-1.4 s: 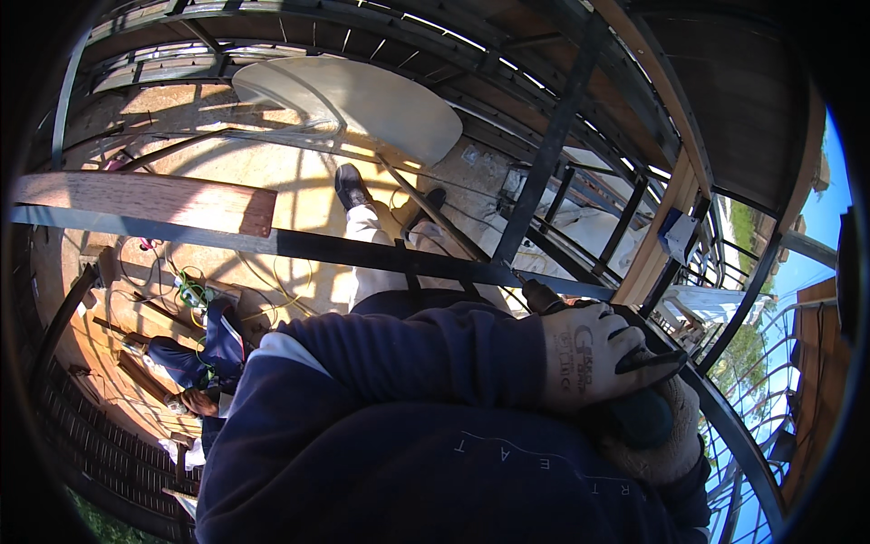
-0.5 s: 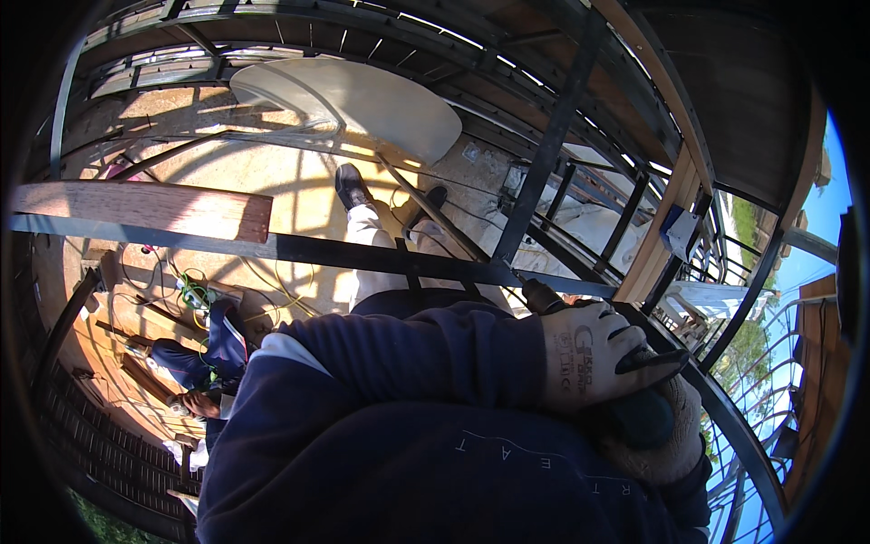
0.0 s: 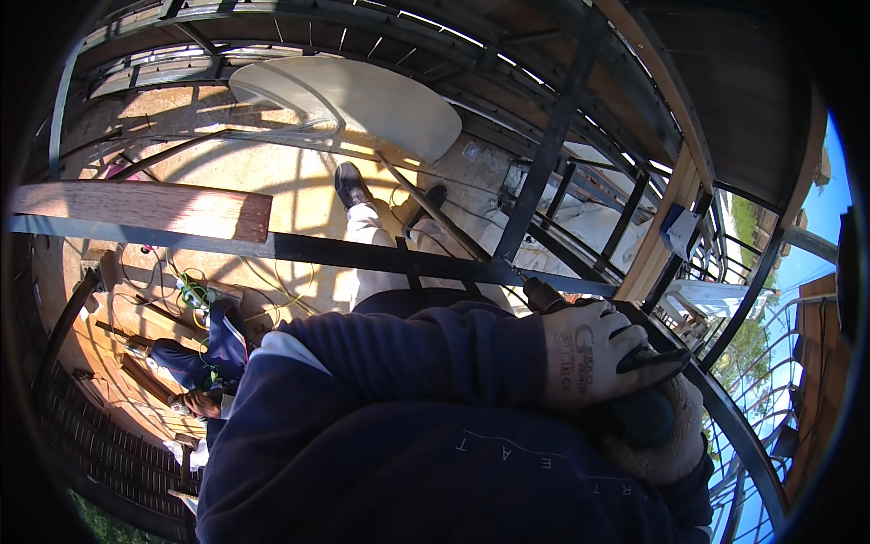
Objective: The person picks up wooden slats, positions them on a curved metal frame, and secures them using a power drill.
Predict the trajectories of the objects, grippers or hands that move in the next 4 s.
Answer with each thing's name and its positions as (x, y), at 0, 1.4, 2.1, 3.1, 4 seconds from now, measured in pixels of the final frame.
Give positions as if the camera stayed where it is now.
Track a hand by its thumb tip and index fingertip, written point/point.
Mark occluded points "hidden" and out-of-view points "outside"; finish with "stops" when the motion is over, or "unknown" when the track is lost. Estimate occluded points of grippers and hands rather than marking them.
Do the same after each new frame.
teal power drill: (620, 394) (613, 350) (597, 358) (632, 342) (632, 340)
left hand: (612, 391)/(679, 358) (499, 216)/(486, 175) (469, 145)/(460, 107) (680, 238)/(688, 227) (677, 212)/(674, 199)
right hand: (604, 435)/(617, 371) (605, 404)/(637, 350) (582, 401)/(609, 362) (616, 368)/(635, 343) (620, 365)/(632, 342)

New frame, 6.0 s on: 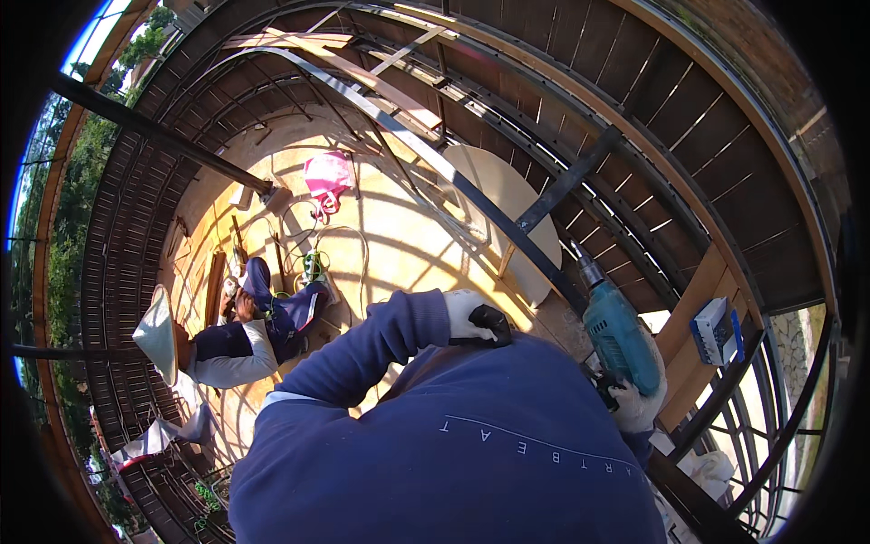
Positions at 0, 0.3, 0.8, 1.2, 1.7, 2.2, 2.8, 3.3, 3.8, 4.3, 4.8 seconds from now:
teal power drill: (616, 330) (581, 301) (558, 305) (541, 304) (509, 283) (477, 280) (588, 418) (617, 455) (632, 445) (640, 464) (651, 437)
small dark screw: hidden hidden hidden (456, 220) (437, 207) (431, 206) hidden hidden hidden (630, 392) (626, 380)
left hand: (483, 340)/(499, 335) (457, 311)/(472, 306) (447, 217)/(459, 208) (438, 211)/(451, 196) (419, 202)/(428, 189) (419, 199)/(434, 191) (583, 313)/(592, 323) (618, 374)/(618, 389) (619, 373)/(625, 389) (631, 384)/(637, 401) (621, 377)/(629, 393)
right hand: (620, 384)/(642, 332) (584, 354)/(611, 301) (567, 365)/(590, 300) (549, 368)/(577, 296) (515, 342)/(546, 275) (474, 338)/(509, 281) (556, 457)/(610, 429) (593, 485)/(636, 462) (615, 473)/(651, 454) (618, 507)/(663, 465) (642, 473)/(674, 433)

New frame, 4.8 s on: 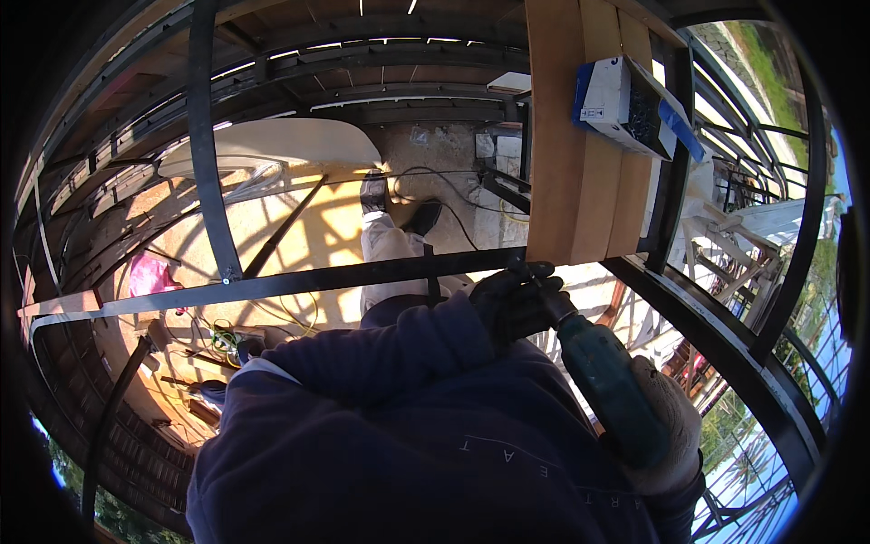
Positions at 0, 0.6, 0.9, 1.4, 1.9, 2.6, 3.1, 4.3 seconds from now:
teal power drill: (605, 381) (600, 374) (600, 372) (599, 375) (603, 368) (622, 389) stops
left hand: (519, 267)/(547, 269) (525, 265)/(550, 276) (524, 265)/(549, 275) (526, 264)/(548, 274) (545, 370)/(577, 336) (608, 375)/(672, 351) stops
right hand: (610, 439)/(638, 366) (601, 438)/(634, 355) (602, 427)/(636, 350) (605, 429)/(636, 354) (594, 426)/(629, 348) (606, 423)/(602, 365) (607, 419)/(605, 360) (601, 418)/(603, 353)

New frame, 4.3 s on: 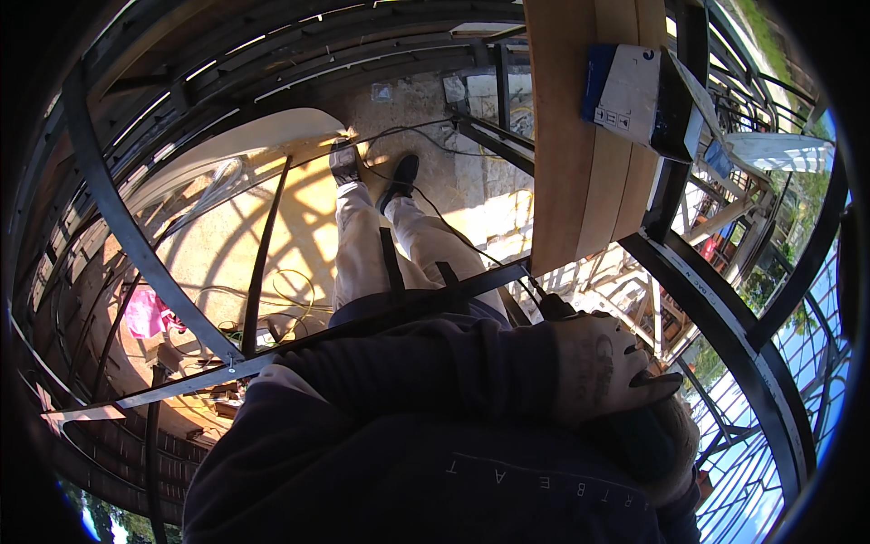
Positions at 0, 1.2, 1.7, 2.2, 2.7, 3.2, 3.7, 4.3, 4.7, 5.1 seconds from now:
teal power drill: (628, 415) (629, 412) (630, 411) (629, 411) (629, 413) (629, 414) (630, 413) (626, 411) (634, 426) (601, 376)
left hand: (618, 392)/(674, 375) (618, 392)/(672, 371) (614, 393)/(673, 367) (613, 392)/(675, 367) (614, 394)/(675, 369) (613, 393)/(674, 371) (619, 385)/(678, 368) (598, 423)/(671, 362) (599, 431)/(683, 382) (569, 396)/(637, 346)
right hand: (607, 447)/(612, 392) (609, 452)/(621, 391) (609, 452)/(623, 387) (608, 453)/(623, 387) (603, 454)/(619, 384) (598, 456)/(614, 384) (599, 458)/(614, 386) (599, 462)/(610, 391) (620, 462)/(635, 408) (589, 403)/(622, 340)

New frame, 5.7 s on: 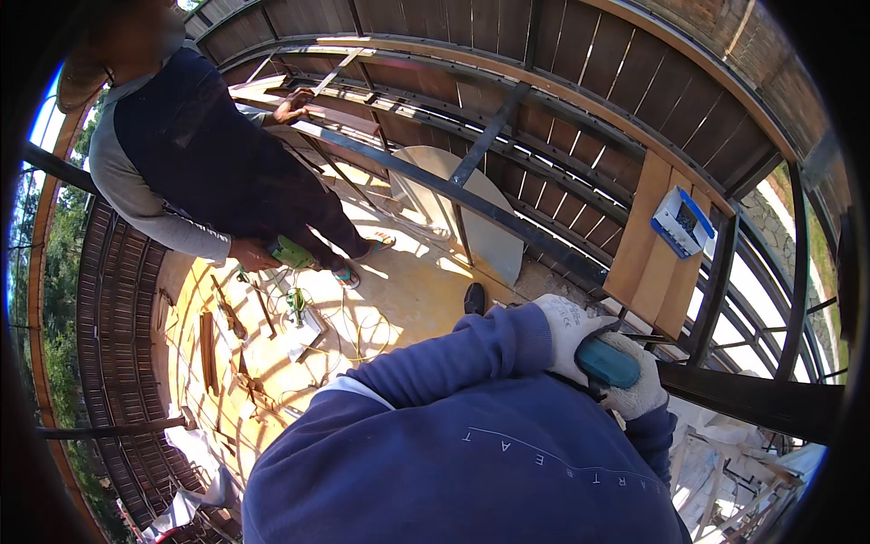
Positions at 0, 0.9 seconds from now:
teal power drill: (605, 360) (498, 354)
left hand: (583, 385)/(612, 311) (482, 381)/(493, 325)
right hand: (591, 395)/(598, 338) (507, 384)/(513, 335)

